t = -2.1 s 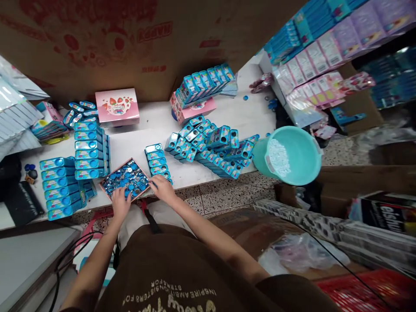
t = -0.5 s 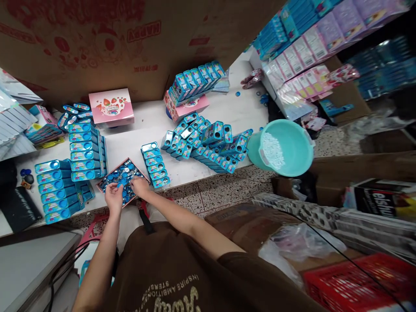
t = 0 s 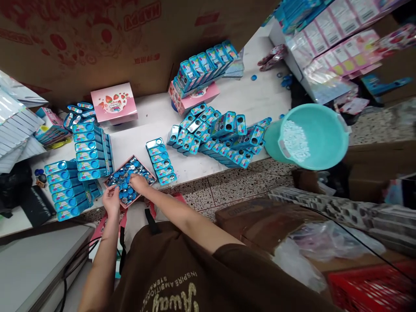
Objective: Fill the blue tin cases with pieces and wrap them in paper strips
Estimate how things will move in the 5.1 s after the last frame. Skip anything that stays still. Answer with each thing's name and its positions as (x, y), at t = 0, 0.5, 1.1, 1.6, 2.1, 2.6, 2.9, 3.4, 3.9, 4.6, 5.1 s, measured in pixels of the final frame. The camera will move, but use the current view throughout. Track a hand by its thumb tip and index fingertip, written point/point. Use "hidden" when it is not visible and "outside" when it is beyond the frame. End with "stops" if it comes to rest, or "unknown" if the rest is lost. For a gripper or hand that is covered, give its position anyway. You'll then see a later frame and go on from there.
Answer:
left hand: (117, 187)/(115, 187) (160, 166)/(159, 166) (165, 159)/(149, 152) (165, 161)/(151, 155) unknown
right hand: (129, 185)/(130, 186) (174, 173)/(171, 171) (171, 178)/(167, 169) (172, 178)/(167, 170) (173, 175)/(168, 171) (168, 168)/(169, 166) (169, 169)/(170, 167) (169, 176)/(168, 174) (153, 189)/(150, 189) (151, 190)/(149, 191) (146, 187)/(144, 183)

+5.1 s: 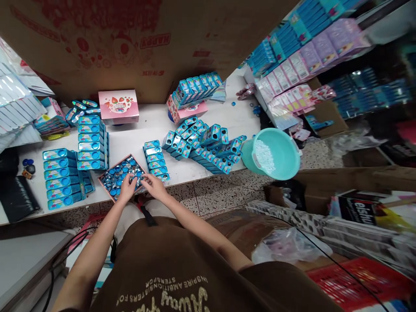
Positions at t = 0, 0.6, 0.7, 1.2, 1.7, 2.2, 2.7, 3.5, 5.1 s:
small round blue piece: (132, 177) (155, 181) (154, 180) hidden hidden hidden hidden hidden hidden
left hand: (136, 178)/(136, 177) (160, 185)/(158, 183) (160, 185)/(157, 182) (146, 181)/(147, 183) (136, 182)/(137, 183) (135, 182)/(136, 183) (137, 181)/(138, 182) (138, 177)/(137, 179) outside
right hand: (142, 182)/(140, 178) (163, 185)/(163, 184) (163, 184)/(163, 184) (170, 175)/(170, 177) (166, 175)/(170, 172) (165, 176)/(165, 177) stops

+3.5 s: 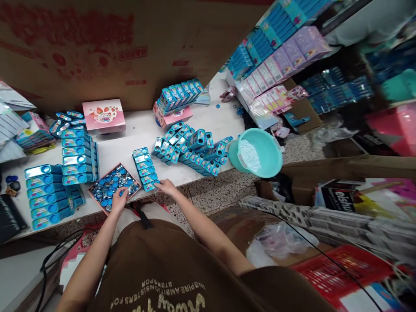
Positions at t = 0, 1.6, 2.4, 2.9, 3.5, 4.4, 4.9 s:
holographic sheet with white label strips: hidden hidden outside (78, 242) (87, 283) (66, 263) (61, 275)
left hand: (128, 188)/(128, 189) outside unknown

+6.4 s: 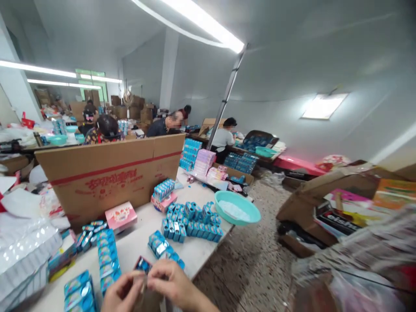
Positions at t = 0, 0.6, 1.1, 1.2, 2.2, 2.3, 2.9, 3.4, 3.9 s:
holographic sheet with white label strips: (151, 301) outside outside (156, 310) (161, 306) outside outside outside outside
left hand: (143, 279)/(145, 280) (135, 277)/(132, 302) (137, 297)/(134, 282) (138, 302)/(134, 282) (137, 296)/(133, 280) (139, 289)/(135, 272) (160, 278)/(156, 281) (162, 277)/(159, 289) (160, 279)/(159, 291)
right hand: (145, 281)/(147, 288) (143, 295)/(144, 297) (152, 257)/(153, 271) (153, 254)/(154, 268) (159, 259)/(157, 271) (156, 269)/(155, 282) (167, 281)/(158, 272) (169, 289)/(162, 281) (165, 293)/(160, 284)

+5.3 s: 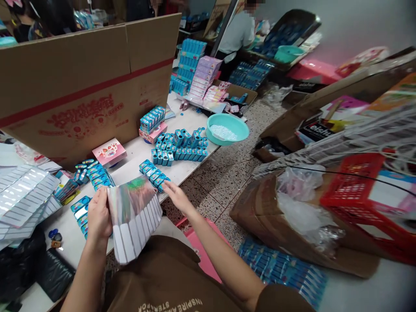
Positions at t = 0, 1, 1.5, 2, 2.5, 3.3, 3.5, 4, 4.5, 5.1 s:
holographic sheet with white label strips: (134, 218) (155, 220) (151, 224) (148, 236) (160, 220) (154, 215) (148, 219) (144, 218) (148, 216) (164, 193)
left hand: (108, 187)/(109, 191) (147, 205)/(137, 181) (168, 210)/(167, 204) (161, 212)/(163, 216) (144, 218)/(141, 227) (135, 206)/(117, 190) (132, 199)/(132, 194) (143, 201)/(144, 199) (142, 203)/(143, 199) (158, 206)/(161, 205)
right hand: (163, 187)/(161, 183) (171, 204)/(169, 206) (170, 206)/(165, 207) (167, 204)/(166, 208) (176, 189)/(173, 193) (161, 202)/(163, 208) (161, 211)/(162, 218) (149, 201)/(141, 192) (148, 204)/(143, 193) (165, 203)/(160, 203)

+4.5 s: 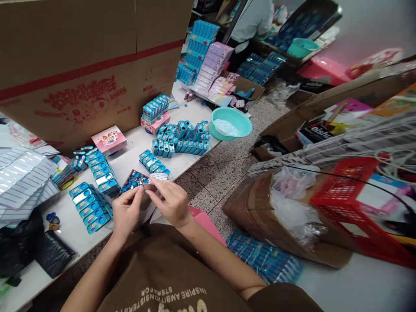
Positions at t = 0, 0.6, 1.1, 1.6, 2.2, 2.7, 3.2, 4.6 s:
row of blue tin cases: (154, 163) (154, 163) (158, 161) (158, 164) (156, 167) (161, 165) (165, 168) hidden
holographic sheet with white label strips: (148, 204) (166, 182) (207, 160) (228, 140) (203, 185) (183, 196) (198, 178) (193, 163)
left hand: (143, 191)/(144, 187) (158, 194)/(162, 193) (154, 167)/(160, 156) (158, 171)/(163, 158) (153, 153)/(147, 157) (158, 152)/(152, 156) (157, 168)/(149, 170) unknown
right hand: (149, 192)/(145, 181) (166, 192)/(162, 192) (220, 154)/(219, 152) (237, 138)/(237, 137) (189, 165)/(189, 173) (171, 166)/(165, 172) (174, 159)/(176, 167) (178, 134)/(177, 143)

